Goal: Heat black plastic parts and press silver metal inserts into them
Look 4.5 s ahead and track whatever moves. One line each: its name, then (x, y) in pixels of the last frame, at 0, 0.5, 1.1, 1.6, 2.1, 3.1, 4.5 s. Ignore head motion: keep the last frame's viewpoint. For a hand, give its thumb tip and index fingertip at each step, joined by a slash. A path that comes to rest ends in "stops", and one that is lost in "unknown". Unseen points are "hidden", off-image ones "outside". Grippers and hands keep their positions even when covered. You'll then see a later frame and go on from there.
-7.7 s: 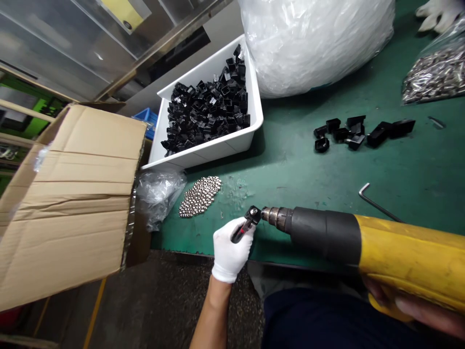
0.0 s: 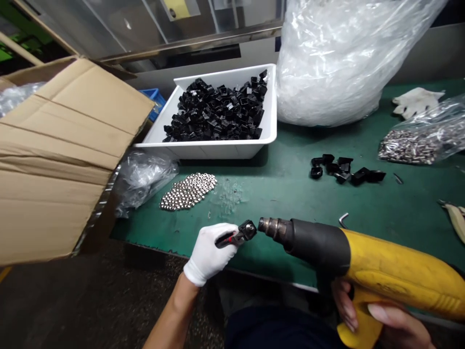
yellow and black heat gun: (367, 264) (364, 253) (355, 252) (354, 252) (361, 250) (361, 252) (367, 259)
red and black pliers: (230, 238) (223, 235) (229, 240) (232, 239) (234, 239) (235, 237) (242, 229)
black plastic part with metal insert: (248, 230) (234, 229) (247, 236) (252, 235) (254, 233) (256, 233) (247, 214)
left hand: (238, 238)/(240, 239) (240, 246)/(240, 256) (241, 252)/(235, 260) (243, 252)/(237, 260) (244, 252)/(238, 260) (244, 250)/(238, 260) (246, 226)/(238, 232)
right hand: (375, 305)/(345, 296) (381, 295)/(350, 287) (377, 292)/(347, 290) (375, 292)/(347, 290) (379, 293)/(351, 290) (375, 292)/(349, 289) (377, 304)/(348, 291)

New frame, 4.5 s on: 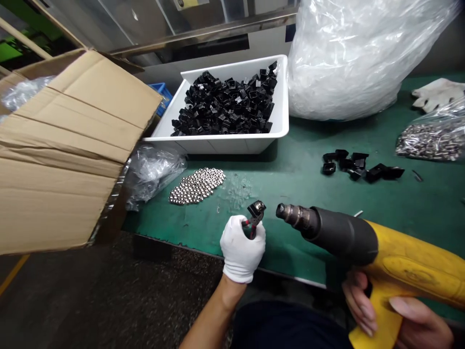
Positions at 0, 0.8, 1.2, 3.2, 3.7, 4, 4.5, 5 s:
yellow and black heat gun: (385, 257) (369, 247) (368, 247) outside hidden hidden hidden hidden
red and black pliers: (252, 224) (254, 226) (254, 227) (255, 231) (261, 245) (266, 247) stops
black plastic part with metal insert: (256, 208) (260, 211) (261, 211) (265, 212) (276, 227) (285, 232) stops
L-shaped hex key: (358, 214) (358, 214) (358, 214) (358, 214) (364, 231) (375, 229) (325, 243) (319, 242)
left hand: (255, 221)/(248, 227) (258, 225)/(250, 229) (257, 225)/(250, 228) (273, 237)/(263, 223) (268, 250)/(266, 238) (270, 251)/(267, 235) (272, 253)/(269, 237) (272, 253)/(270, 239)
right hand: (397, 303)/(365, 289) (381, 287)/(355, 282) (381, 287)/(354, 281) outside (371, 241)/(376, 243) (376, 238)/(374, 231) (335, 265)/(319, 252) (326, 259)/(312, 251)

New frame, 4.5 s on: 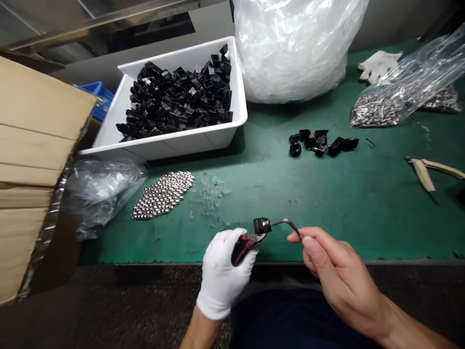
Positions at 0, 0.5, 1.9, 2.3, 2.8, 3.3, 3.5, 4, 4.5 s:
red and black pliers: (245, 246) (245, 246) (258, 256) (261, 256) (262, 256) (264, 260) (266, 262) (270, 264) (270, 265)
black plastic part with metal insert: (262, 226) (262, 226) (268, 226) (268, 225) (269, 225) (271, 229) (272, 231) (275, 234) (275, 234)
L-shaped hex key: (293, 227) (289, 227) (290, 233) (289, 233) (290, 234) (291, 237) (293, 240) (295, 244) (294, 244)
left hand: (251, 247)/(246, 233) (251, 248)/(246, 235) (269, 255)/(265, 264) (272, 255)/(270, 267) (275, 254)/(274, 258) (276, 258)/(277, 261) (278, 259)/(279, 262) stops
right hand: (305, 246)/(291, 236) (297, 242)/(285, 237) (299, 242)/(284, 245) (297, 242)/(281, 244) (297, 242)/(280, 242) (299, 251)/(282, 251) (301, 254)/(285, 253) (304, 258)/(285, 260) (301, 257)/(284, 261)

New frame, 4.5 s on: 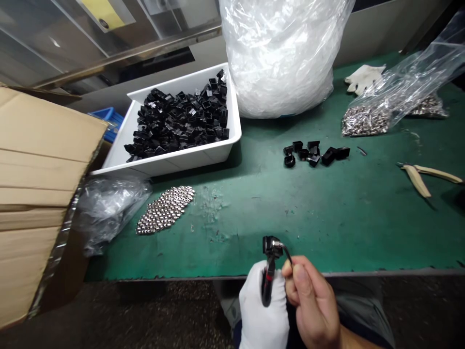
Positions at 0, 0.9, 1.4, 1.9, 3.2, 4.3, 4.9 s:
red and black pliers: (268, 278) (249, 281) (243, 270) (243, 273) (256, 281) (253, 285) (258, 289)
black plastic part with metal insert: (272, 246) (271, 262) (267, 259) (268, 264) (269, 255) (273, 264) (277, 267)
L-shaped hex key: (289, 257) (291, 270) (288, 262) (289, 266) (289, 265) (299, 253) (302, 251)
left hand: (278, 272)/(280, 277) (249, 279)/(247, 284) (239, 268)/(241, 270) (240, 270)/(241, 269) (262, 279)/(259, 284) (267, 286)/(252, 300) (276, 298)/(266, 310)
right hand: (297, 270)/(281, 274) (300, 285)/(293, 295) (297, 274)/(304, 295) (300, 273)/(302, 291) (296, 282)/(286, 286) (310, 256)/(309, 279) (308, 250)/(312, 271)

